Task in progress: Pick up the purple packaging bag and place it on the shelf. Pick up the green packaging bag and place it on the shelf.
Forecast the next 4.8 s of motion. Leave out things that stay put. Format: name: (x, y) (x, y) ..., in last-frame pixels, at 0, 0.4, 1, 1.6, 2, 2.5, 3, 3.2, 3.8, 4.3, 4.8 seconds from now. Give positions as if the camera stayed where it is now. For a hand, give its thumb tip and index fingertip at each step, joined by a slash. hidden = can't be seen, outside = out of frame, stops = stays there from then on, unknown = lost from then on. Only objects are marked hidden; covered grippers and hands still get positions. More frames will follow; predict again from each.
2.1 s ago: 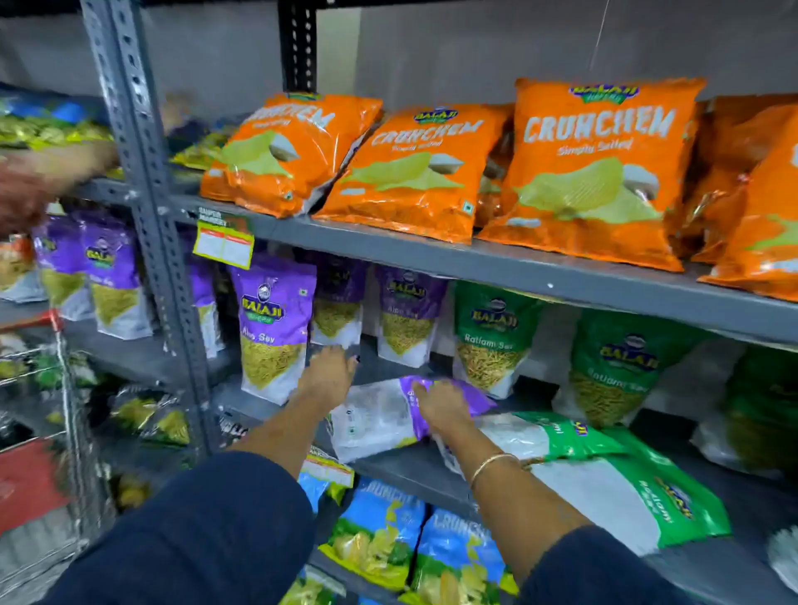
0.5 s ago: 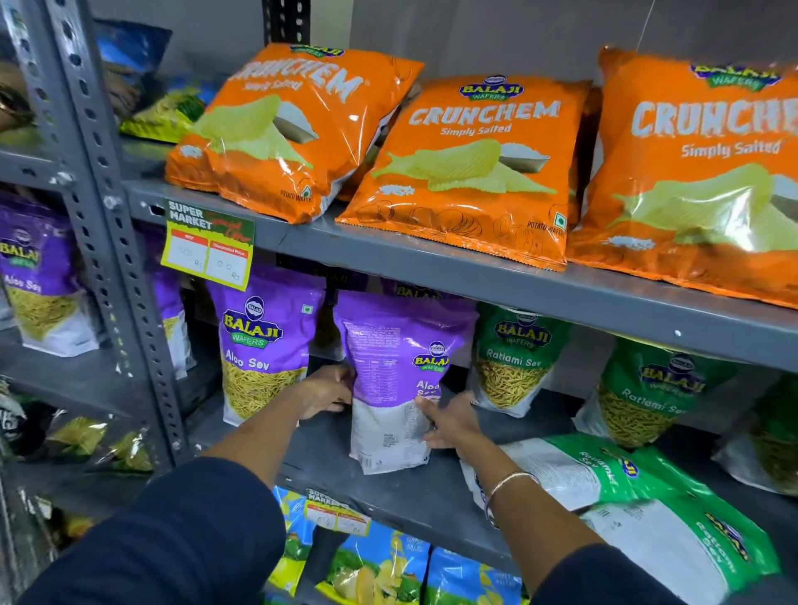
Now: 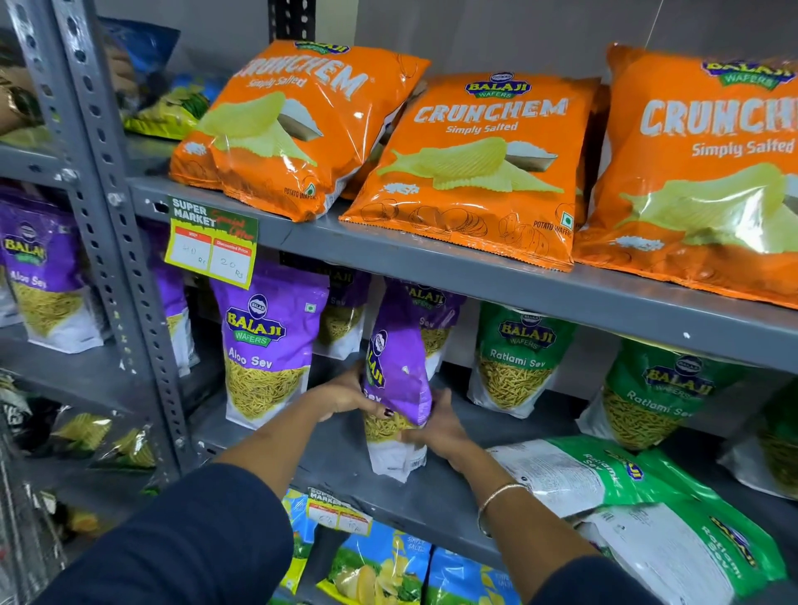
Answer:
green Ratlami Sev bag: (580, 475) (580, 475) (580, 475) (544, 480) (556, 456) (545, 410) (537, 422) (539, 427) (548, 419) stops
green Ratlami Sev bag: (686, 543) (686, 543) (686, 543) (686, 543) (686, 543) (686, 543) (686, 543) (686, 543) (686, 543) (670, 555) (689, 559)
left hand: (379, 421)/(376, 372) (364, 418)/(364, 379) (478, 457)/(474, 479) (535, 455)/(504, 446) (538, 442)/(511, 438) (517, 442)/(497, 398) (514, 446)/(508, 402) (526, 452)/(506, 392) (519, 439)/(503, 401) (529, 502)/(505, 512) (667, 521)/(610, 491)
right hand: (399, 441)/(426, 398) (417, 437)/(423, 400) (581, 418)/(628, 427) (596, 449)/(585, 452) (572, 422)/(600, 429) (565, 414)/(596, 399) (546, 471)/(562, 422) (534, 472)/(556, 420) (557, 462)/(565, 423) (659, 480)/(679, 464) (700, 551)/(699, 580)

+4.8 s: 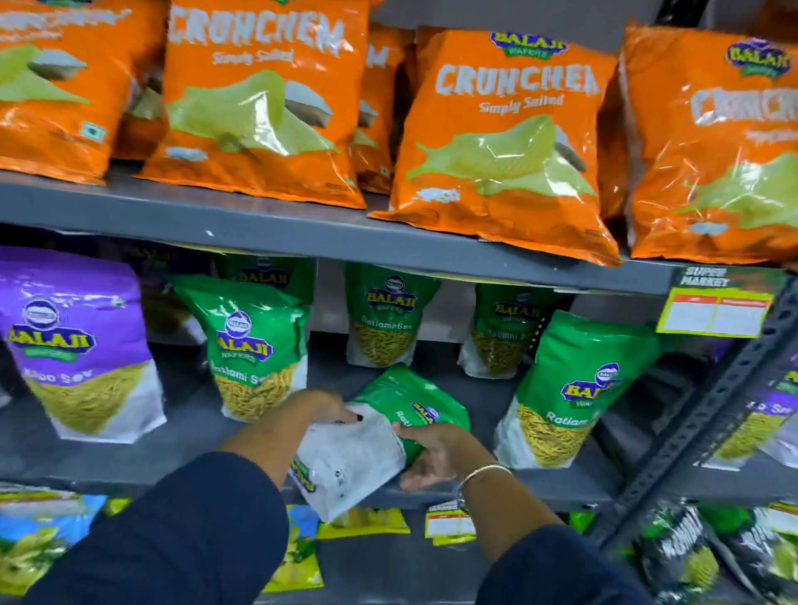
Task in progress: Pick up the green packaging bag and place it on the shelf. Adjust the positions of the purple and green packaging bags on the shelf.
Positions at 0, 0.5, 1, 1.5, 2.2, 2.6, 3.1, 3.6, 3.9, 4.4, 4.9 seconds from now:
green Ratlami Sev bag: (249, 348) (249, 348) (249, 348) (249, 348) (249, 348) (249, 348) (249, 348) (249, 348) (249, 348) (238, 359) (219, 366)
green Ratlami Sev bag: (374, 439) (398, 383) (387, 355) (390, 362) (412, 361) (413, 363) (398, 379) (404, 375) stops
left hand: (362, 414)/(335, 404) (383, 398)/(356, 380) (353, 398)/(356, 368) (381, 397)/(357, 350) (386, 396)/(365, 359) (394, 408)/(368, 361) (382, 421)/(358, 379) (349, 440)/(332, 426) (225, 434)/(207, 442) (227, 418)/(221, 378) (221, 426)/(205, 383)
right hand: (383, 431)/(403, 456) (413, 385)/(416, 373) (403, 371)/(426, 368) (392, 428)/(410, 380) (442, 395)/(442, 374) (420, 409)/(424, 378) (407, 415)/(413, 389) (407, 472)/(429, 475) (282, 452)/(298, 446) (244, 425)/(272, 379) (251, 307)/(270, 310)

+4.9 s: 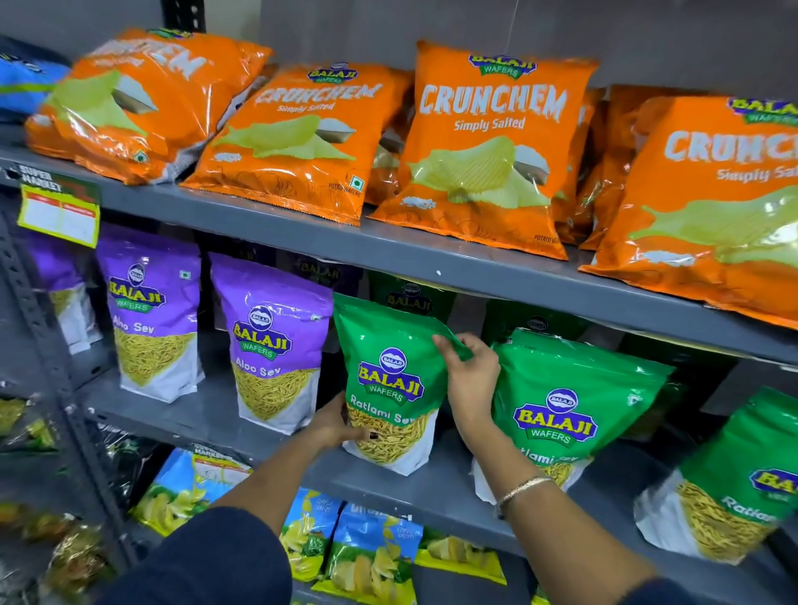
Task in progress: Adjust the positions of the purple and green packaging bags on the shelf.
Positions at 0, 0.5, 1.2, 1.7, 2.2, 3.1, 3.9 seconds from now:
purple Aloo Sev bag: (271, 344) (271, 344) (277, 347) (256, 347) stops
left hand: (371, 436)/(354, 393) (375, 456)/(357, 411) (252, 402)/(221, 370) (239, 405)/(219, 379) (236, 405)/(222, 372) (286, 430)/(263, 408) (360, 450)/(344, 404)
right hand: (429, 335)/(440, 339) (391, 433)/(411, 411) (272, 424)/(314, 390) (221, 407)/(275, 376) (293, 283)/(313, 292) (321, 465)/(339, 477) (377, 456)/(410, 432)

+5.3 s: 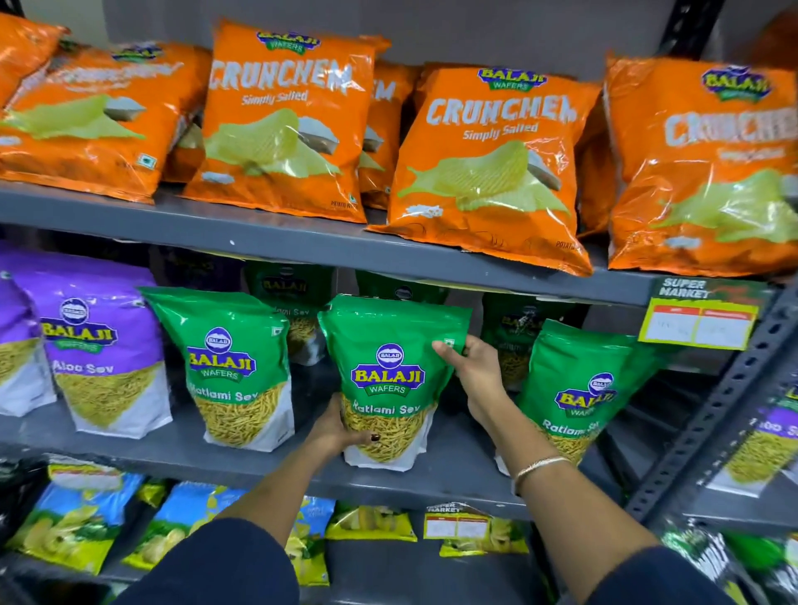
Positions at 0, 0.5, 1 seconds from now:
right hand: (431, 352)/(434, 341) (405, 429)/(424, 401) (410, 423)/(430, 401)

